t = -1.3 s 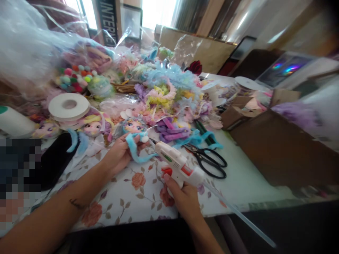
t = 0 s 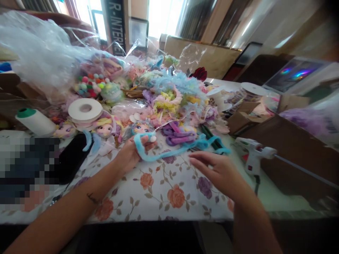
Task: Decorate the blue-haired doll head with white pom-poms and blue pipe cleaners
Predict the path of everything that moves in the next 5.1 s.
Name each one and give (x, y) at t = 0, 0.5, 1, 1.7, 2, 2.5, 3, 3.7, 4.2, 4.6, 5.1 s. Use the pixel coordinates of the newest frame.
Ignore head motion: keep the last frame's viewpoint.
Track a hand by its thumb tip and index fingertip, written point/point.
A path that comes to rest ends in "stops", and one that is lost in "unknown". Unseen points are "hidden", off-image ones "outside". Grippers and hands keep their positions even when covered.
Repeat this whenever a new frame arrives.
blue pipe cleaner with white pom-pom: (140, 149) (145, 143) (150, 146) (160, 145) (162, 146) (164, 146) (166, 148) (165, 154) stops
left hand: (150, 136)/(150, 135) (152, 142)/(145, 133) (150, 142)/(149, 136) (154, 145)/(150, 137) (156, 146)/(151, 140) (156, 146)/(155, 143) (156, 147)/(155, 142) (156, 146)/(156, 141) (156, 148)/(157, 144) (156, 151)/(158, 147) (157, 153)/(159, 149)
right hand: (191, 159)/(188, 160) (145, 150)/(148, 149) (149, 148)/(151, 149) (154, 144)/(158, 146) (157, 143)/(160, 147) (161, 143)/(165, 145) (161, 146)/(165, 148) (159, 151)/(162, 153) (161, 149)/(163, 152) (159, 151)/(163, 149) (159, 153)/(159, 149)

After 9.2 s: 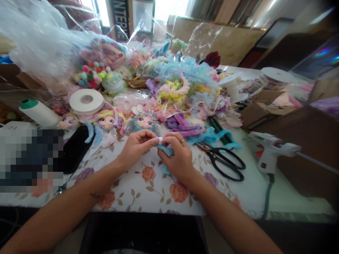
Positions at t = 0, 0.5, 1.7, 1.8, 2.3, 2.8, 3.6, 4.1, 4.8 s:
white hot glue gun: (272, 149) (272, 149) (272, 149) (272, 149) (272, 149) (273, 148) (184, 156) stops
blue pipe cleaner with white pom-pom: (166, 150) (168, 147) (163, 146) (163, 150) (161, 148) (160, 147) (155, 147) stops
left hand: (160, 138)/(156, 141) (158, 138)/(157, 136) (156, 136)/(151, 135) (157, 137)/(152, 136) (154, 133)/(148, 133) stops
right hand: (162, 145)/(161, 144) (165, 144)/(164, 142) (159, 146)/(155, 133) (156, 149)/(152, 136) (243, 140)/(240, 135) (254, 152)/(270, 160) (173, 162)/(172, 170) stops

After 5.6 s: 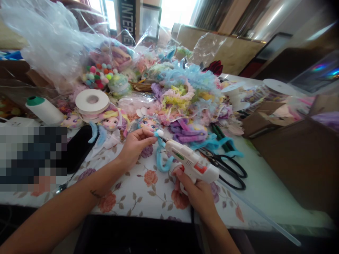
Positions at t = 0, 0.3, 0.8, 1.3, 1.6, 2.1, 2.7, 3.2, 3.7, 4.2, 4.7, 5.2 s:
white hot glue gun: (191, 162) (190, 162) (274, 161) (276, 154) stops
blue pipe cleaner with white pom-pom: (159, 153) (159, 153) (160, 144) (160, 147) (162, 149) (164, 156) stops
left hand: (159, 138)/(153, 137) (158, 137)/(153, 136) (150, 129)/(144, 127) (155, 134)/(149, 132) (159, 137)/(152, 135) (165, 149)/(160, 147) (168, 148)/(166, 150) (167, 148)/(164, 150) (166, 150)/(163, 149) (166, 151)/(163, 151) (167, 151)/(164, 151) (166, 147)/(163, 150)
right hand: (176, 167)/(176, 176) (176, 168)/(174, 167) (240, 159)/(232, 157) (257, 158)/(258, 163) (246, 154)/(247, 158) (171, 149)/(168, 142) (169, 150)/(171, 150) stops

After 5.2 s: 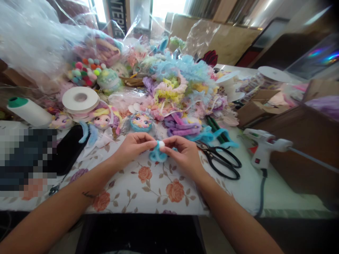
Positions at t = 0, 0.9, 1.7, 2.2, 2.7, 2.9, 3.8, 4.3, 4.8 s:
left hand: (158, 142)/(156, 146) (157, 143)/(156, 146) (159, 146)/(156, 147) (157, 140)/(156, 136) (159, 144)/(159, 142) (157, 140)/(158, 137) (156, 144)/(157, 144) (150, 141)/(151, 143) (155, 144)/(156, 144)

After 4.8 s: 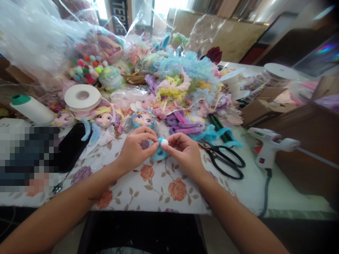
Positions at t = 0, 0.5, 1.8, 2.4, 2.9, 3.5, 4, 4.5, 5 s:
blue pipe cleaner with white pom-pom: (160, 152) (159, 151) (163, 147) (160, 147) (156, 153) (159, 152) (158, 151) (150, 144) (156, 145)
left hand: (158, 142)/(158, 143) (153, 138)/(153, 141) (162, 144)/(163, 141) (164, 145)/(163, 136) (162, 143)/(159, 143) (162, 141)/(160, 143) (162, 138)/(159, 143) (151, 126)/(148, 133) (153, 128)/(152, 134)
right hand: (161, 145)/(168, 144) (164, 142)/(169, 142) (169, 147)/(172, 144) (166, 142)/(171, 145) (163, 144)/(168, 146) (164, 142)/(167, 143) (165, 140)/(167, 142) (155, 155)/(156, 146) (147, 159)/(151, 149)

